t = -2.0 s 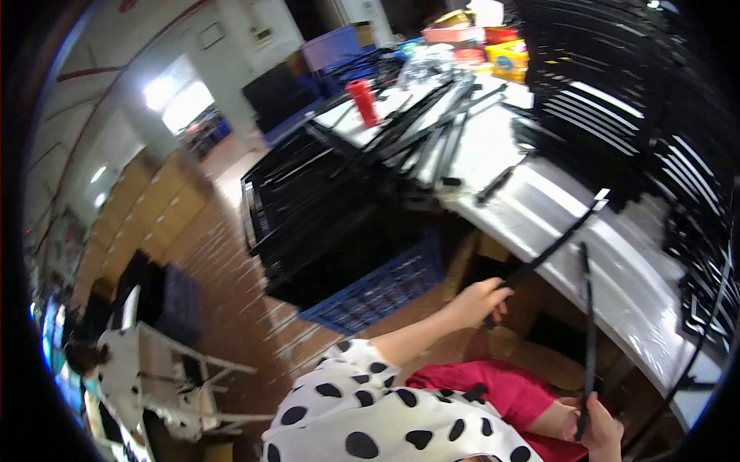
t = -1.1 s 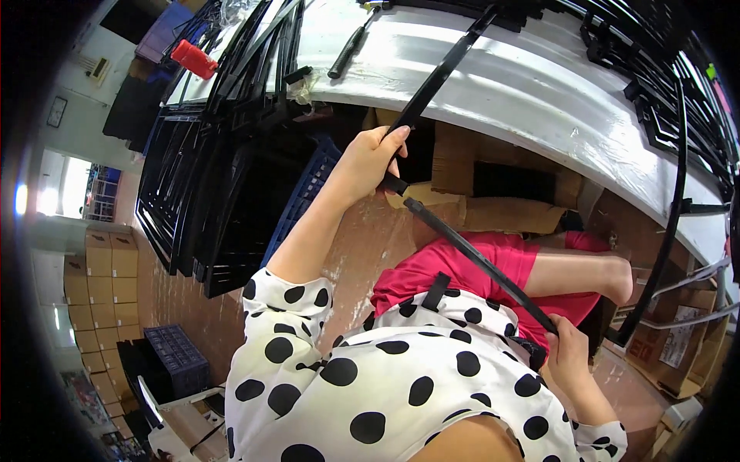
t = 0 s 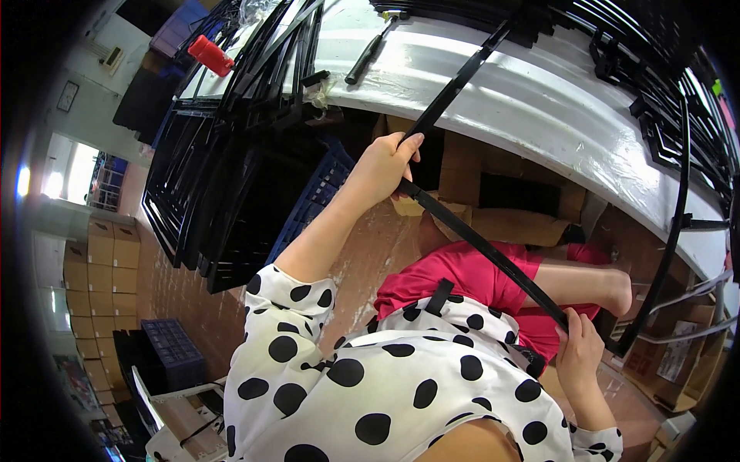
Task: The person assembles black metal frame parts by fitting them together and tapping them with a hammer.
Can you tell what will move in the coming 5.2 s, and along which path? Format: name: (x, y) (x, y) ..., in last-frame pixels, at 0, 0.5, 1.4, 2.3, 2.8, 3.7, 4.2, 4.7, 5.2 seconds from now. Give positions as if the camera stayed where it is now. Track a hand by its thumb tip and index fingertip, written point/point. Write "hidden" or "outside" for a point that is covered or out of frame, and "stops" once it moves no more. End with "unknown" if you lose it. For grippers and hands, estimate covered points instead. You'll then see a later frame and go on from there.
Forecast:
black U-shaped metal frame: (453, 88) (460, 86) (484, 66) (489, 72) (483, 66) (475, 45) (460, 105) (466, 105) (417, 123)
black metal crossbar: (504, 263) (507, 264) (478, 269) (518, 285) (513, 287) (514, 333) (485, 330) (486, 316) (464, 307)
left hand: (418, 136)/(411, 163) (423, 136)/(416, 163) (374, 128)/(377, 147) (376, 141)/(377, 161) (368, 145)/(371, 163) (354, 179)/(353, 182) (364, 221)/(361, 223) (370, 213)/(366, 219) (383, 224)/(378, 230)
right hand: (559, 329)/(568, 311) (557, 336)/(568, 314) (621, 312)/(656, 299) (621, 305)/(607, 302) (622, 304)/(608, 301) (627, 343)/(616, 335) (585, 341)/(574, 337) (590, 332)/(579, 327) (500, 337)/(509, 314)

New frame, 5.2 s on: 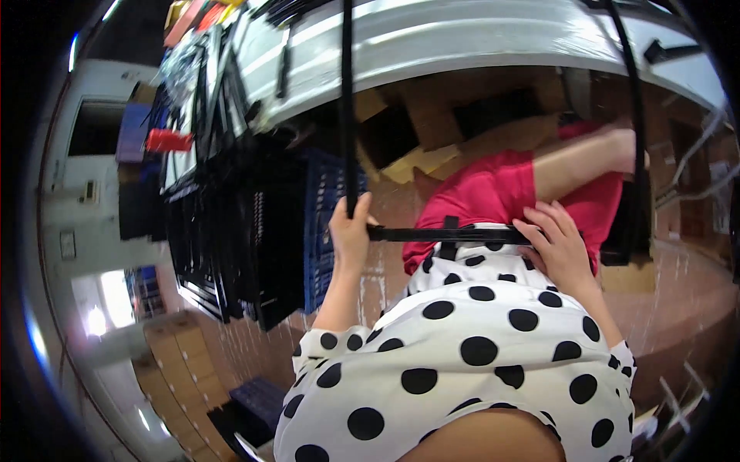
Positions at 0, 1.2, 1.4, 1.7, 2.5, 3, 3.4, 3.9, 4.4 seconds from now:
black U-shaped metal frame: (347, 98) (328, 82) (348, 73) (348, 73) (347, 71) (331, 68) stops
black metal crossbar: (474, 234) (484, 229) (488, 226) (504, 222) (506, 221) (510, 235) (507, 230) stops
left hand: (365, 197)/(366, 204) (351, 184)/(354, 191) (353, 183)/(357, 189) (351, 181)/(354, 189) (352, 180)/(355, 187) (342, 188)/(346, 192) stops
right hand: (524, 249)/(520, 222) (611, 191)/(644, 172) (625, 181)/(631, 168) (623, 186)/(614, 182) (623, 188)/(614, 183) (629, 196)/(618, 193) (625, 193)/(615, 192) stops

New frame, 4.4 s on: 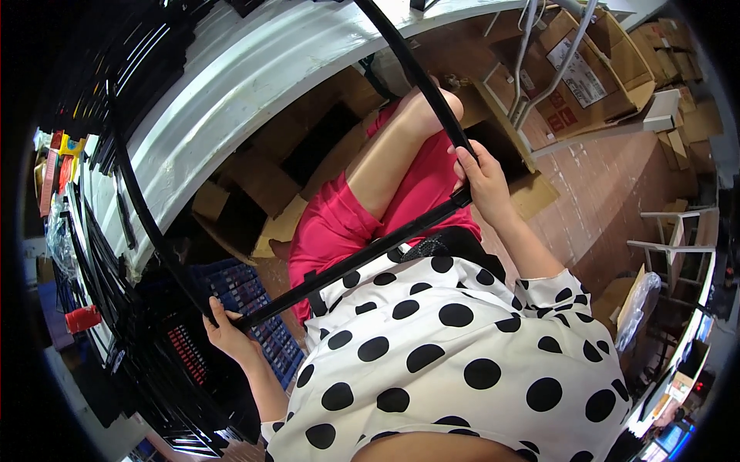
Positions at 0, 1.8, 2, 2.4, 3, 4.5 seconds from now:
black U-shaped metal frame: (141, 209) (64, 119) hidden (48, 159) hidden hidden
hammer with black handle: (125, 213) (125, 213) (125, 213) (125, 213) (85, 234) hidden

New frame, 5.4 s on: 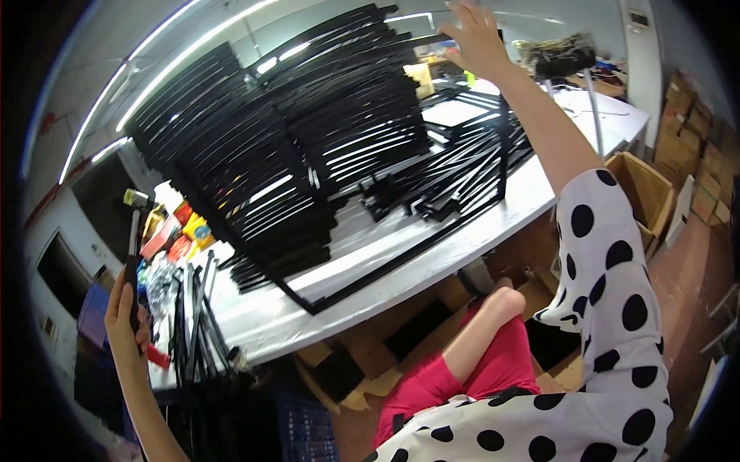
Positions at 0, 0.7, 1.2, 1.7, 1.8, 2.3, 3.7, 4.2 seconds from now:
black U-shaped metal frame: (240, 245) (204, 317) (239, 269) (235, 259) (230, 263) (235, 267) (344, 275) (341, 272)
black metal crossbar: (330, 67) (320, 70) (357, 50) (319, 63) (312, 64) (342, 54) (200, 200) (195, 202)
hammer with black handle: (132, 256) (153, 32) (299, 53) (336, 10) (318, 9) (395, 31) (56, 185) (89, 143)
left hand: (124, 287)/(124, 272) (116, 100)/(120, 80) (260, 87)/(249, 70) (331, 12)/(328, 9) (342, 4)/(338, 5) (387, 35)/(382, 42) (68, 175)/(74, 163) (80, 128)/(83, 124)
right hand: (440, 47)/(440, 23) (477, 74)/(493, 77) (483, 74)/(505, 82) (450, 118)/(452, 124) (448, 120)/(449, 125) (449, 123)/(450, 127) outside (269, 1)/outside

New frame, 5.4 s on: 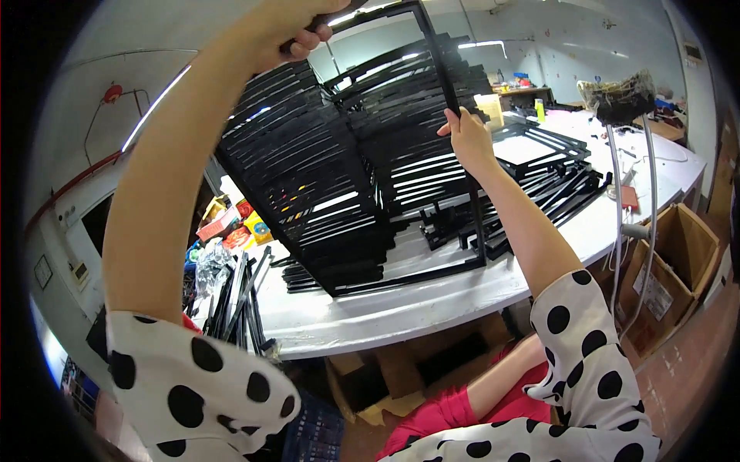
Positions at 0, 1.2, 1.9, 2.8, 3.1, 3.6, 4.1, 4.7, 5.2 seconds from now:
black U-shaped metal frame: (410, 278) (489, 218) (484, 193) (506, 142) (496, 209) (376, 311) (382, 305) (378, 310) (411, 315)
black metal crossbar: (257, 208) (344, 285) (384, 285) (413, 275) (386, 274) (217, 238) (222, 243) (228, 257) (258, 230)
hammer with black handle: (341, 9) (154, 256) (149, 186) (445, 68) (234, 61) (155, 96) (289, 30) (237, 41) (203, 301)
left hand: outside (149, 271)/(149, 262) (156, 208)/(156, 198) (432, 66)/(431, 61) (229, 73)/(231, 64) (136, 113)/(146, 102) (267, 17)/(266, 18) (231, 60)/(233, 57) (226, 345)/(211, 329)
right hand: (443, 111)/(448, 120) (379, 73)/(385, 68) (360, 123)/(380, 115) (352, 118)/(357, 112) (353, 95)/(371, 85) (428, 191)/(429, 199) (424, 202)/(425, 210) (422, 203)/(424, 213) (480, 228)/(476, 243)

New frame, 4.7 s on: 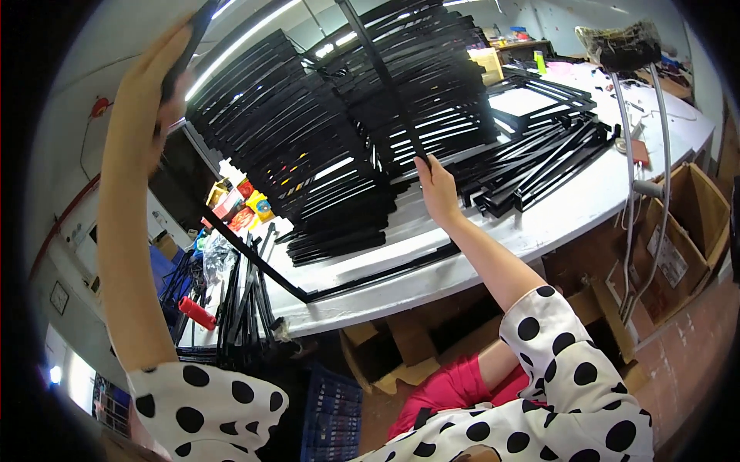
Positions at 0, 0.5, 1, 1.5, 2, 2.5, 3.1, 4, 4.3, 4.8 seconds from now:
black U-shaped metal frame: (384, 275) (418, 279) (485, 292) (513, 253) (537, 103) (587, 109) (542, 102) (544, 124) stops
black metal crossbar: (229, 236) (255, 204) (333, 165) (354, 125) (438, 28) (522, 41) (481, 93) hidden hidden hidden
hammer with black handle: (201, 21) (209, 284) (342, 272) (343, 294) stops
left hand: (196, 40)/(202, 37) (234, 325)/(220, 311) (352, 288)/(351, 279) (369, 254)/(377, 253) (456, 85)/(454, 87) (532, 84)/(534, 86) (512, 109)/(491, 110) (469, 376)/(469, 365) (467, 388)/(469, 384) (461, 380)/(463, 376)
right hand: (424, 159)/(428, 170) (488, 183)/(485, 199) (581, 197)/(578, 215) (591, 184)/(580, 195) (576, 187)/(579, 195) (575, 189)/(579, 196) (566, 187)/(573, 196) (571, 192)/(577, 187) (545, 206)/(541, 188) (519, 219)/(520, 201)

